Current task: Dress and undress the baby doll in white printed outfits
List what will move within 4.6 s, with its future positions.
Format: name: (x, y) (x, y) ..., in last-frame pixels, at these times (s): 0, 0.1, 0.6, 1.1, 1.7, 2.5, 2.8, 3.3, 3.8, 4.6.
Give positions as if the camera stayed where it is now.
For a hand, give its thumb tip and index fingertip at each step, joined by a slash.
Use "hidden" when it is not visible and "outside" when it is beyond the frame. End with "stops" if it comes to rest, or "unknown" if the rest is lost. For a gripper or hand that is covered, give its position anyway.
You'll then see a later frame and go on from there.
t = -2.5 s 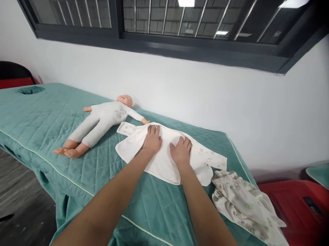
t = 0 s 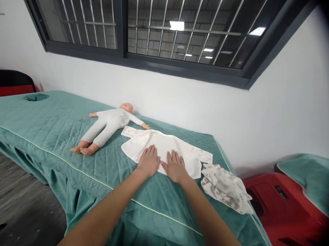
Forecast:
baby doll: (113, 120) (113, 120) (113, 120) (116, 117) (152, 128) (168, 142) (166, 144) (168, 146) (176, 149) (177, 150)
white printed baby shirt: (163, 149) (164, 151) (176, 160) (176, 160) (176, 160) (176, 160) (159, 161) (152, 159) stops
left hand: (159, 156)/(157, 148) (157, 164)/(156, 155) (109, 125)/(108, 118) (104, 113)/(108, 116) (141, 122)/(147, 122) (155, 138)/(157, 139) (149, 141)/(148, 138) (144, 135)/(144, 138) (140, 133)/(141, 134) (147, 135)/(148, 137)
right hand: (162, 161)/(168, 152) (162, 169)/(167, 158) (140, 141)/(143, 133) (124, 104)/(135, 107) (159, 108)/(166, 110) (174, 125)/(181, 125) (162, 126)/(163, 123) (146, 131)/(149, 128) (149, 133)/(154, 133) (155, 132)/(157, 130)

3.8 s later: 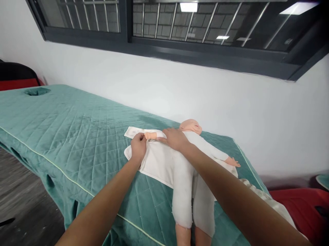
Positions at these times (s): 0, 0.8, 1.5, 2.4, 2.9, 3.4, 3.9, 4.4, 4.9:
baby doll: (191, 159) (192, 159) (190, 155) (186, 154) (180, 154) (177, 154) stops
white printed baby shirt: (162, 163) (162, 162) (159, 159) (158, 162) (162, 153) (164, 156) (161, 153) (162, 155) (170, 149)
left hand: (146, 136)/(147, 137) (155, 138)/(156, 141) (148, 139)/(146, 141) (167, 132)/(168, 136) (177, 131)/(178, 134) (170, 138)/(169, 136) (175, 132)/(172, 135) (184, 133)/(187, 126) (167, 172)/(168, 161)
right hand: (157, 137)/(164, 136) (165, 135)/(167, 133) (211, 153)/(212, 150) (208, 150)/(208, 146) (198, 153)/(196, 144) (196, 154)/(194, 144) (195, 154)/(193, 145) stops

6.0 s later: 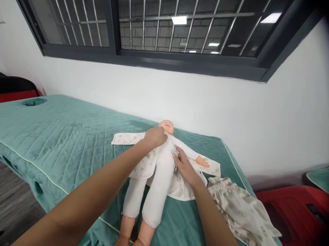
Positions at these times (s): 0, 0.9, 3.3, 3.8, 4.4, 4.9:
baby doll: (160, 154) (159, 157) (155, 152) (153, 156) stops
white printed baby shirt: (148, 159) hidden (173, 163) (167, 158) (162, 154) (158, 155)
right hand: (173, 154)/(174, 145) (172, 155)/(172, 144) (205, 149)/(196, 147) (183, 157)/(181, 146) (178, 169)/(173, 154) (175, 159)/(174, 150)

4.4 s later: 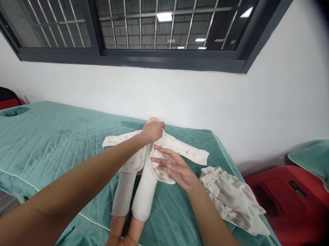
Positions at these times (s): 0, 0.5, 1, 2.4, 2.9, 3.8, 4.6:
white printed baby shirt: (153, 152) (150, 152) (144, 149) (146, 151) (140, 150) (139, 150) (142, 152)
left hand: (161, 130)/(164, 129) (148, 127)/(152, 125) (120, 174)/(124, 167) (120, 174)/(122, 172) (119, 174)/(120, 174) (120, 172)/(120, 173) (116, 171)/(120, 167)
right hand: (167, 164)/(162, 150) (166, 154)/(164, 146) (156, 162)/(157, 146) (168, 179)/(169, 165) (151, 172)/(142, 156) unknown

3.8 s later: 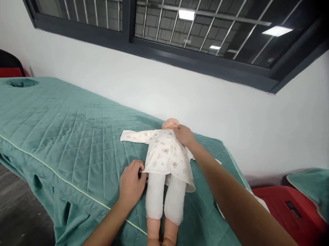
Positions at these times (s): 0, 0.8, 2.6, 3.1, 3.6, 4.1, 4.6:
white printed baby shirt: (168, 152) (172, 155) (175, 147) (176, 146) (176, 150) (151, 147) (151, 147)
white printed baby pants: (257, 204) (257, 204) (257, 204) (257, 204) (257, 204) (249, 215) hidden
left hand: (143, 170)/(144, 172) (141, 169)/(145, 165) (138, 137)/(136, 131) (164, 164)/(168, 153) (141, 150)/(140, 150) (137, 171)/(138, 165) unknown

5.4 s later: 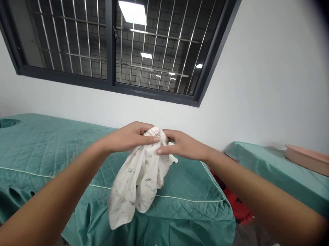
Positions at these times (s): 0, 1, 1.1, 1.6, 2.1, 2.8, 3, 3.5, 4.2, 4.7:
white printed baby pants: (143, 174) (150, 174) (153, 178) (154, 175) (150, 169) (158, 181) (161, 185) (159, 184) (157, 192) (154, 180)
left hand: (158, 143)/(158, 142) (159, 159)/(159, 165) (163, 166)/(157, 170) (158, 154)/(163, 157) (154, 151)/(157, 152) (166, 158)/(166, 158) (167, 173)/(169, 171) (158, 162)/(161, 160) (162, 179)/(161, 177) (165, 165)/(166, 166)
right hand: (160, 146)/(157, 143) (162, 147)/(157, 152) (162, 147)/(156, 153) (166, 145)/(160, 145) (159, 159)/(155, 158) (164, 173)/(157, 171) (172, 165)/(165, 164) (174, 170)/(166, 170) (162, 180)/(159, 183) (168, 169)/(167, 168)

